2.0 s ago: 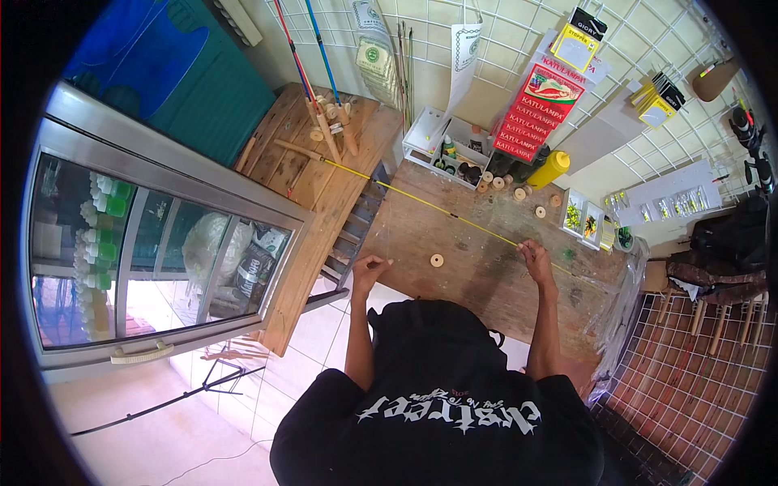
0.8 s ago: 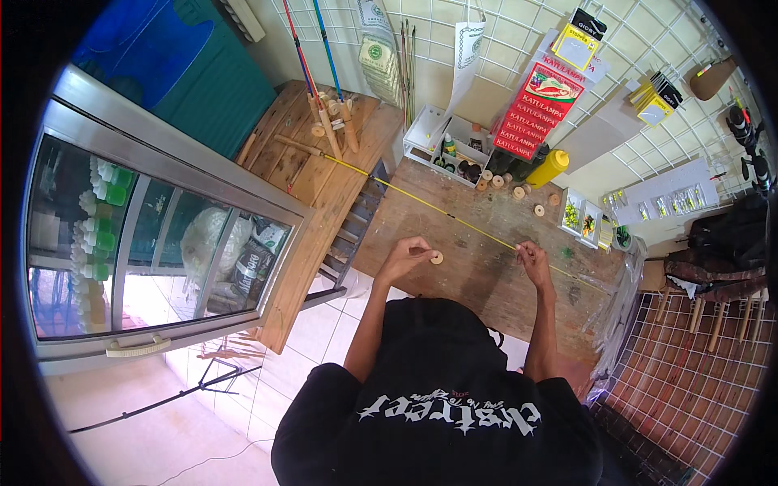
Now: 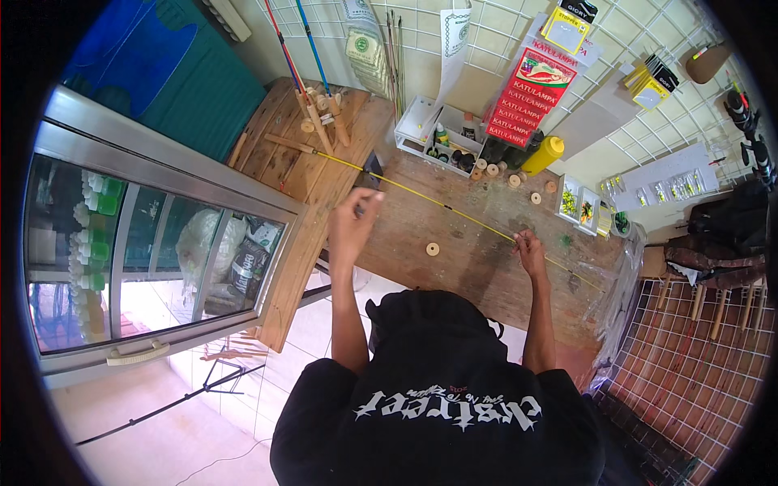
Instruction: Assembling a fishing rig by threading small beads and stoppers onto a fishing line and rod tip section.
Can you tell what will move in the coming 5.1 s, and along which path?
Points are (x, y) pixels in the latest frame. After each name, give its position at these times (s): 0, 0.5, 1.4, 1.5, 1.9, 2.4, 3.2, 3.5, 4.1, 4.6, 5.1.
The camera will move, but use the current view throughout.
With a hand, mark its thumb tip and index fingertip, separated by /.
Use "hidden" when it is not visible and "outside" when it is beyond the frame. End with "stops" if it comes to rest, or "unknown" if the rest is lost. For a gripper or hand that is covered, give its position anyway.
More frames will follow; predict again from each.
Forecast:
small yellow bead: hidden hidden hidden hidden hidden hidden hidden hidden (495, 261) (558, 307) (575, 301)
yellow fishing rod with wooden handle: (423, 197) (421, 200) (444, 217) (444, 217) (444, 217) (439, 220) stops
left hand: (384, 206)/(379, 202) (391, 231)/(382, 217) (503, 273)/(505, 264) (502, 270)/(503, 263) (497, 257)/(493, 256) (445, 170)/(445, 170) (412, 133)/(407, 128) (401, 134)/(393, 132) (491, 260)/(488, 255) (555, 307)/(556, 302) (572, 299)/(574, 297)
right hand: (514, 236)/(517, 240) (511, 240)/(514, 239) (527, 262)/(516, 245) (525, 260)/(513, 244) (504, 263)/(503, 260) (506, 265)/(507, 265) (509, 266)/(511, 266) (512, 273)/(514, 272) (524, 295)/(525, 291) (576, 321)/(579, 318) (592, 317)/(597, 313)

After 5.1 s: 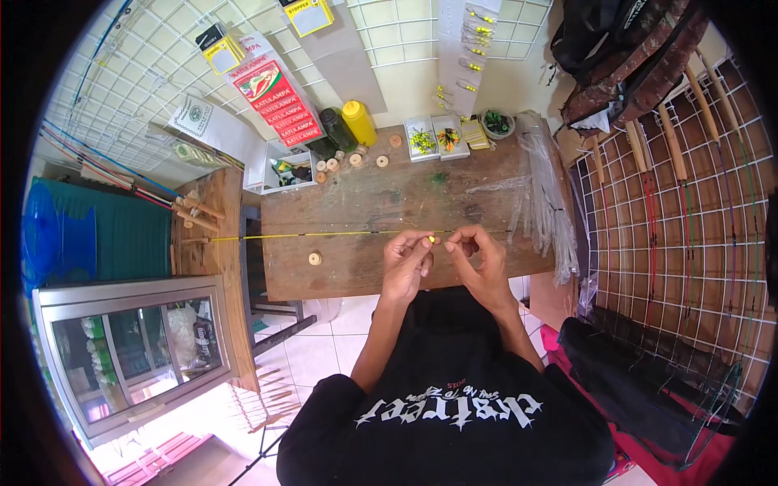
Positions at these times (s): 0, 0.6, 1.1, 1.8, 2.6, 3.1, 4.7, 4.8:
small yellow bead: (432, 239) (428, 223) (430, 225) (431, 222) (433, 223) (433, 223) hidden hidden
left hand: (424, 240)/(427, 237) (419, 224)/(425, 219) (420, 225)/(425, 221) (422, 222)/(427, 219) (424, 224)/(427, 221) (425, 223)/(428, 221) (439, 230)/(441, 228) (439, 228)/(441, 228)
right hand: (449, 248)/(455, 241) (437, 225)/(445, 219) stops

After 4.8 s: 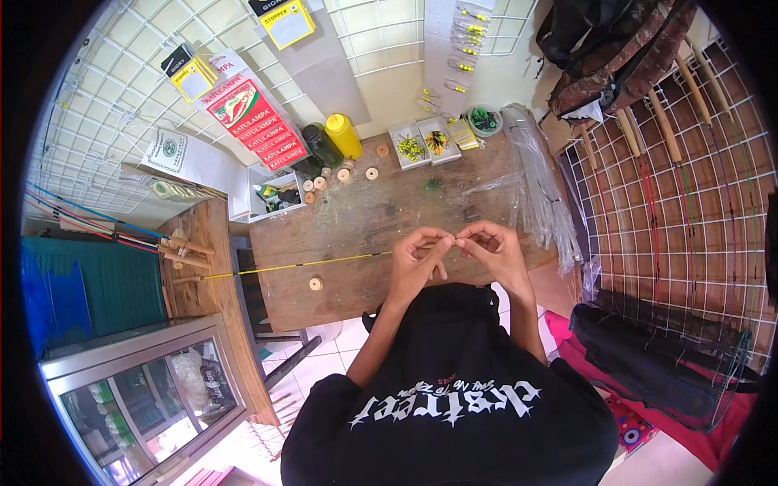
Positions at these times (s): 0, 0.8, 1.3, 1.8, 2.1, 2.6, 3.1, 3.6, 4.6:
small yellow bead: hidden (480, 240) (511, 226) (508, 230) hidden hidden hidden hidden (517, 210)
yellow fishing rod with wooden handle: (311, 262) (311, 262) (311, 262) (311, 262) (311, 262) (311, 262) (316, 263) (321, 262) (327, 248)
left hand: (448, 240)/(448, 239) (457, 228)/(454, 224) (460, 228)/(457, 225) (411, 225)/(410, 223) (401, 228)/(399, 227) (410, 222)/(406, 221) (448, 215)/(445, 215) (448, 227)/(442, 226) (450, 216)/(445, 215)
right hand: (459, 244)/(459, 237) (476, 241)/(481, 221) (511, 226)/(502, 215) (510, 230)/(509, 225) (500, 231)/(502, 227) (503, 228)/(504, 218) (502, 243)/(501, 245) (496, 240)/(499, 242) (471, 284)/(475, 275)

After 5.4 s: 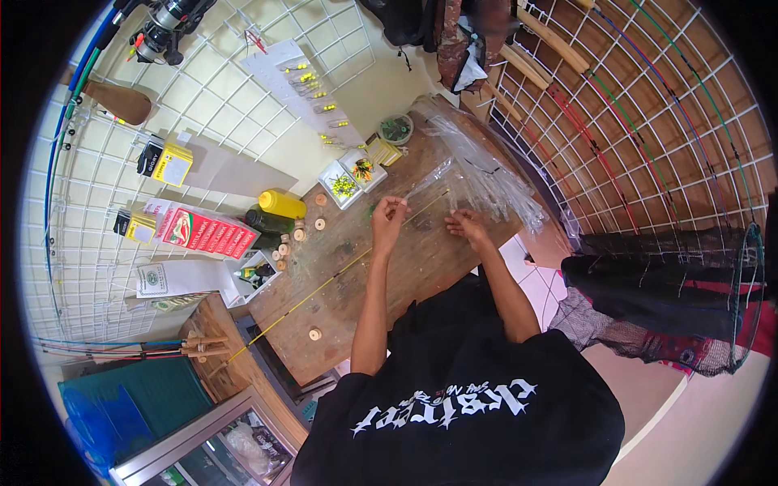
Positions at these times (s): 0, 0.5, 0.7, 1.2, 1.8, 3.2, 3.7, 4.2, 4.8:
left hand: (403, 202)/(402, 202) (396, 203)/(397, 204) (387, 203)/(388, 205) (437, 195)/(436, 197) (443, 201)/(443, 205) (445, 207)/(444, 204) (435, 197)/(433, 195) (417, 194)/(415, 191) (388, 194)/(386, 191)
right hand: (450, 209)/(450, 214) (447, 196)/(442, 200) (453, 198)/(451, 202) (450, 209)/(449, 204) (452, 211)/(451, 208) (454, 212)/(454, 207) (462, 212)/(463, 208) stops

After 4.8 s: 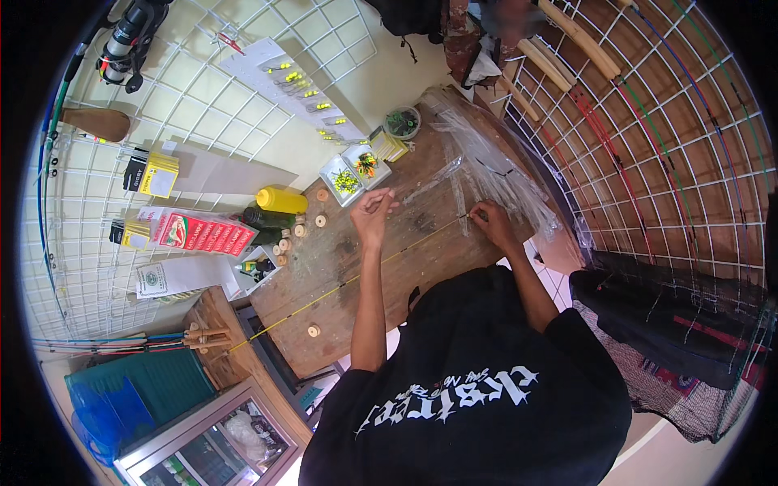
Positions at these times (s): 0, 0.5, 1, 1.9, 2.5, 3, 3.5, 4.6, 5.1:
left hand: (391, 193)/(390, 189) (382, 199)/(380, 195) (379, 204)/(376, 201) (395, 218)/(391, 213) (397, 243)/(395, 241) (399, 249)/(396, 248) (346, 260)/(344, 261) stops
right hand: (473, 216)/(474, 213) (473, 216)/(474, 213) (473, 215)/(475, 212) (461, 221)/(457, 205) (413, 248)/(414, 244) (427, 244)/(429, 239) stops

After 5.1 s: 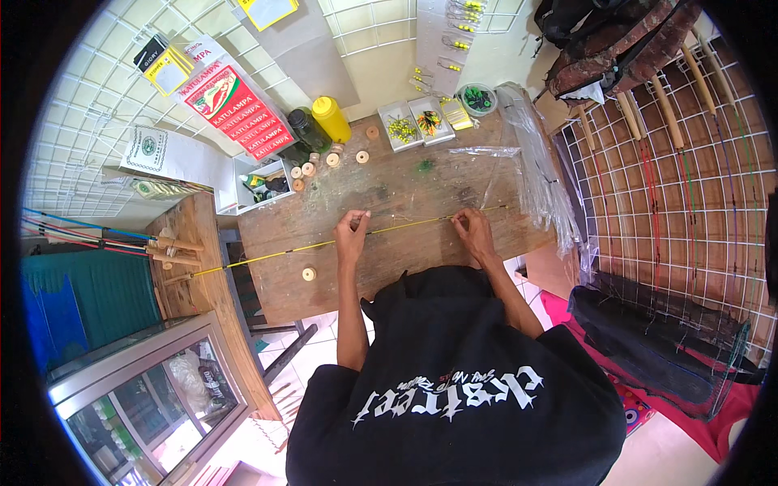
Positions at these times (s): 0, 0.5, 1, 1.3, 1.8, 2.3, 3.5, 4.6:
left hand: (367, 213)/(364, 215) (367, 213)/(364, 214) (367, 212)/(364, 214) (369, 211)/(366, 213) (408, 205)/(399, 196) (438, 210)/(434, 208) (438, 220)/(434, 215) (450, 209)/(447, 210)

